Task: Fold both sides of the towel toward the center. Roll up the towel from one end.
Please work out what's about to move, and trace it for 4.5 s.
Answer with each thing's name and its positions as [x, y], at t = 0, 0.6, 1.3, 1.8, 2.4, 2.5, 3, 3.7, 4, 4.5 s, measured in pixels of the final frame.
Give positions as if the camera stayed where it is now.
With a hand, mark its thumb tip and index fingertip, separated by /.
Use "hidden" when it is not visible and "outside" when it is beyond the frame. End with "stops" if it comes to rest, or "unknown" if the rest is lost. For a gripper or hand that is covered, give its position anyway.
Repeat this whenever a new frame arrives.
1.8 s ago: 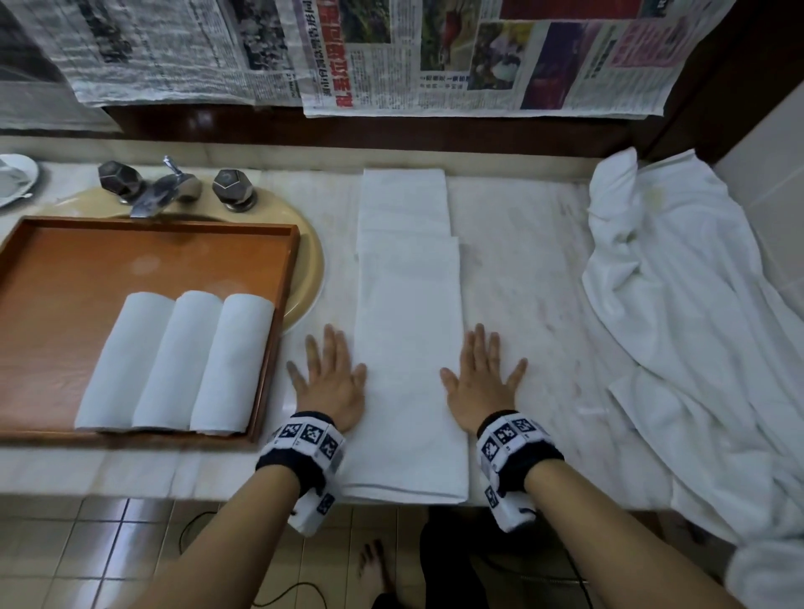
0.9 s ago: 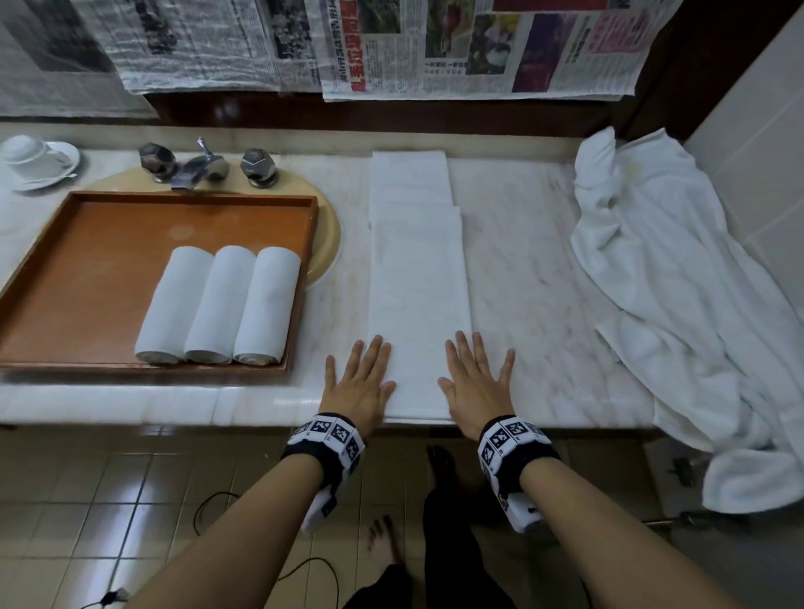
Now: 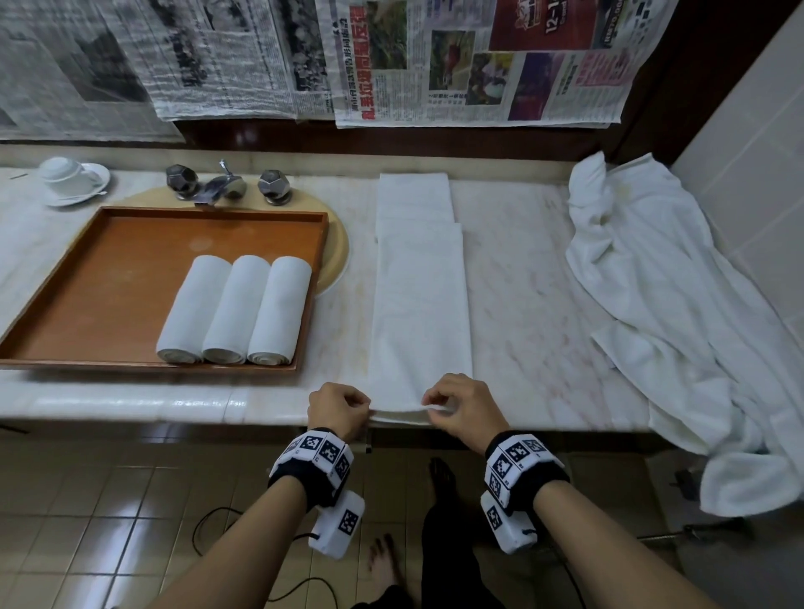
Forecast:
left hand: [366, 407]/[370, 409] [411, 388]/[402, 354] [416, 321]/[399, 305] [388, 292]/[375, 273] [414, 367]/[409, 336] [410, 381]/[409, 350] [409, 415]/[399, 402] [385, 396]/[382, 392] [384, 387]/[386, 389] [381, 390]/[393, 391]
right hand: [428, 414]/[424, 410] [433, 397]/[436, 365] [440, 339]/[447, 311] [437, 315]/[447, 287] [430, 370]/[444, 334] [442, 377]/[456, 342] [443, 419]/[445, 405] [471, 398]/[466, 395] [472, 393]/[467, 397] [462, 396]/[458, 400]

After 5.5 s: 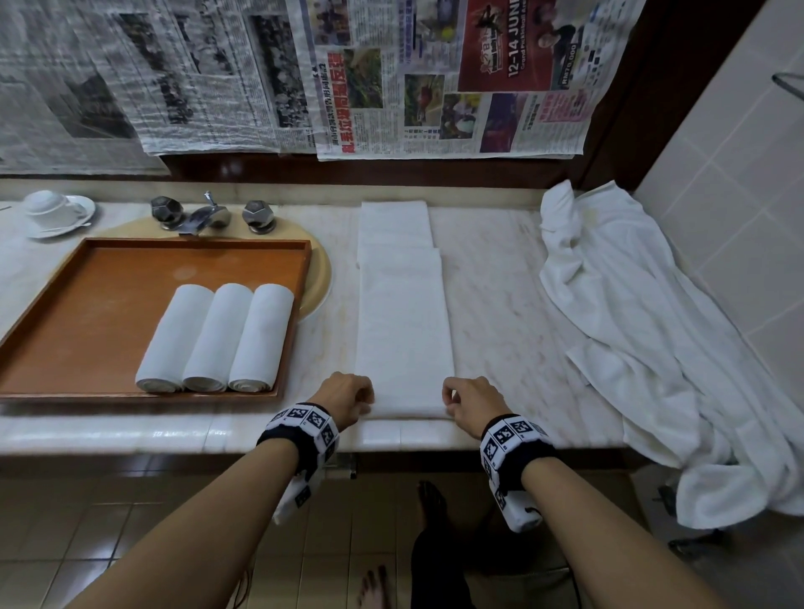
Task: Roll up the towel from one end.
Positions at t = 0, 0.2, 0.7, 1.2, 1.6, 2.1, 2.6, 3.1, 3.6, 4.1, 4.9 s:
left hand: [368, 405]/[369, 398] [369, 403]/[370, 399] [382, 408]/[376, 398] [377, 404]/[374, 397] [370, 397]/[377, 400] [385, 404]/[380, 394] [381, 390]/[381, 387] [389, 406]/[385, 397] [373, 394]/[383, 388] [383, 406]/[387, 407] [375, 412]/[389, 409]
right hand: [452, 406]/[449, 406] [454, 398]/[446, 401] [440, 411]/[439, 404] [445, 403]/[440, 401] [444, 398]/[436, 401] [434, 404]/[431, 394] [438, 395]/[434, 394] [430, 417]/[425, 402] [441, 398]/[418, 385] [414, 402]/[412, 400] [425, 409]/[407, 385]

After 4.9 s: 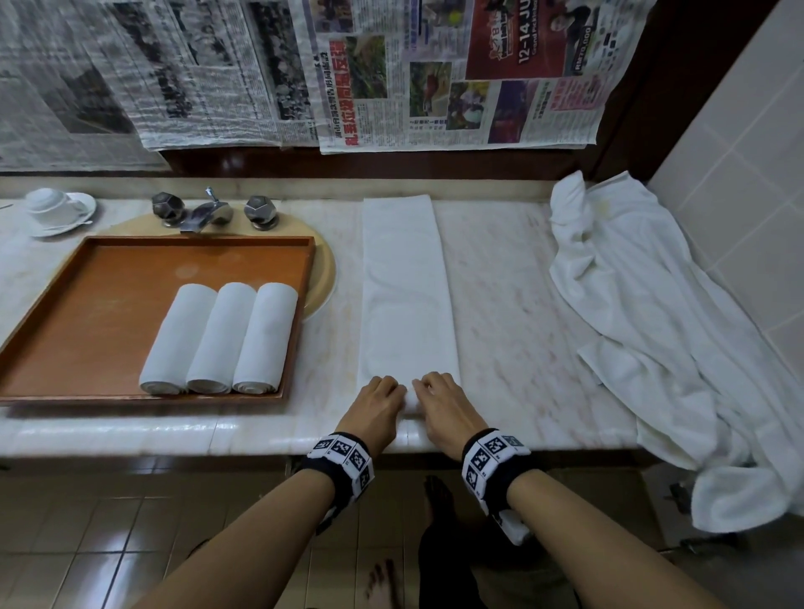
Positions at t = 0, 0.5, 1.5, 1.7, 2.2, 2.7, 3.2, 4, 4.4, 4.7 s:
white folded hand towel: [407, 310] [409, 313] [407, 313] [407, 315] [409, 317] [410, 320] [413, 319] [411, 325] stops
left hand: [382, 413]/[396, 409] [396, 417]/[402, 418] [403, 407]/[411, 389] [394, 409]/[406, 395] [395, 430]/[415, 394] [395, 437]/[414, 395] [404, 395]/[416, 373] [395, 399]/[412, 377] [391, 413]/[412, 381] [394, 381]/[413, 356]
right hand: [433, 410]/[414, 386] [433, 421]/[421, 392] [432, 397]/[415, 388] [431, 417]/[419, 387] [436, 410]/[420, 386] [432, 393]/[419, 380] [432, 387]/[419, 370] [428, 395]/[419, 381] [433, 382]/[416, 367] [438, 405]/[421, 373]

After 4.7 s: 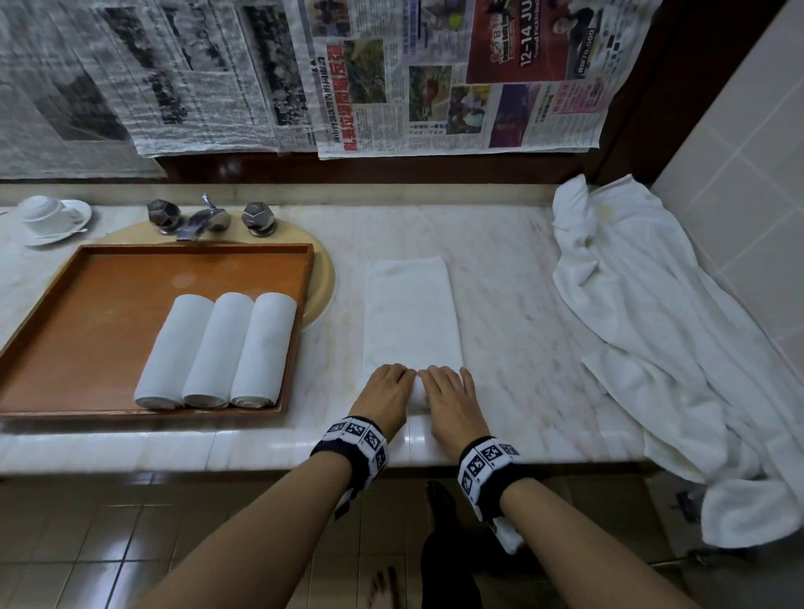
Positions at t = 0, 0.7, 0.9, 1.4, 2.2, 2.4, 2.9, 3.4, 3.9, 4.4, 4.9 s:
white folded hand towel: [412, 339] [414, 344] [413, 354] [411, 355] [409, 356] [410, 353] [408, 353] [411, 334] [412, 323] [412, 317] [225, 250]
left hand: [395, 393]/[415, 367] [400, 404]/[417, 378] [398, 426]/[417, 395] [402, 434]/[420, 394] [403, 403]/[414, 380] [404, 371]/[413, 359] [397, 407]/[401, 353] [401, 358]/[401, 332] [405, 353]/[399, 309] [409, 337]/[403, 302] [228, 283]/[195, 262]
right hand: [440, 417]/[423, 384] [437, 394]/[421, 371] [433, 392]/[422, 377] [437, 386]/[424, 375] [430, 412]/[420, 381] [441, 403]/[423, 368] [426, 359]/[416, 344] [434, 371]/[422, 324] [424, 353]/[421, 308] [416, 340]/[419, 309] [268, 293]/[289, 250]

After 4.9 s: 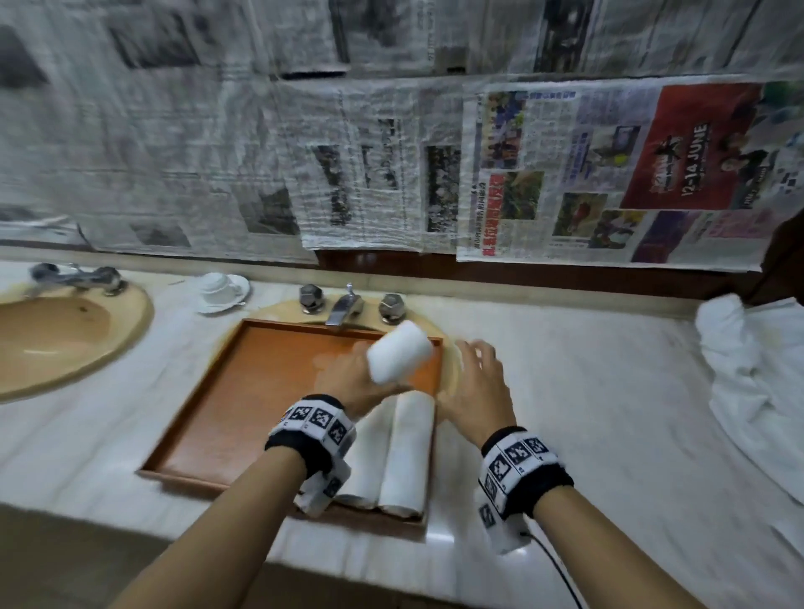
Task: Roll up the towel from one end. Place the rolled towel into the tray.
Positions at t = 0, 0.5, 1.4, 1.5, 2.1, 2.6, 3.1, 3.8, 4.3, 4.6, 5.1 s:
white folded hand towel: [396, 353] [285, 427] [288, 432] [290, 430] hidden hidden hidden hidden hidden hidden hidden
white hand towel with small label: [760, 402] [760, 402] [760, 402] [760, 402] [760, 402] outside outside outside outside outside outside
left hand: [399, 387]/[365, 359] [309, 409]/[278, 412] [295, 402]/[274, 423] [297, 390]/[278, 401] [776, 470]/[772, 466] outside outside outside outside outside unknown
right hand: [431, 399]/[449, 356] [398, 436]/[426, 420] [402, 432]/[429, 422] [411, 423]/[428, 420] outside outside outside outside outside outside unknown

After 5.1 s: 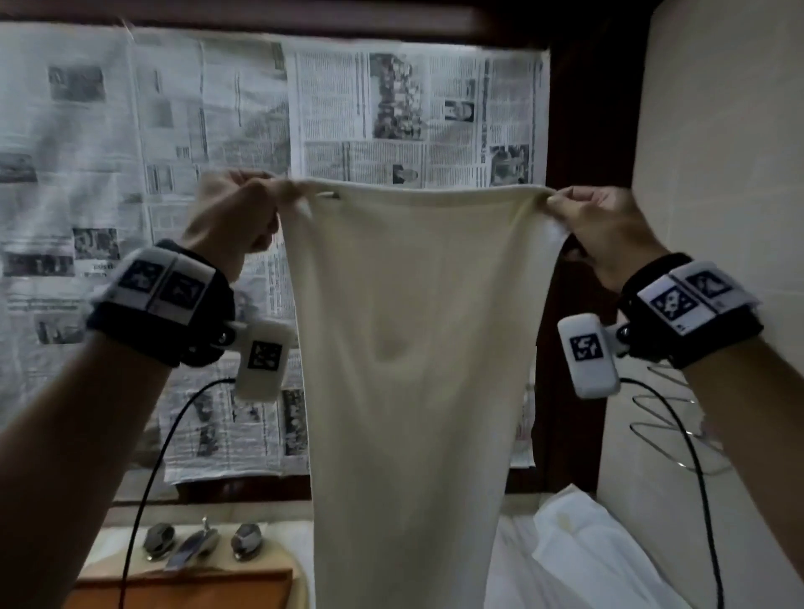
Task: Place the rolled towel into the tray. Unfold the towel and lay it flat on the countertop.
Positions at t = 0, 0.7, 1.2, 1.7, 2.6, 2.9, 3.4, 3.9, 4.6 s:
white hand towel with small label: [410, 402] [428, 586] outside outside stops
left hand: [307, 182]/[303, 199] [354, 415]/[351, 426] outside outside outside outside outside outside outside
right hand: [547, 195]/[542, 209] [486, 412]/[487, 421] outside outside outside outside outside outside outside

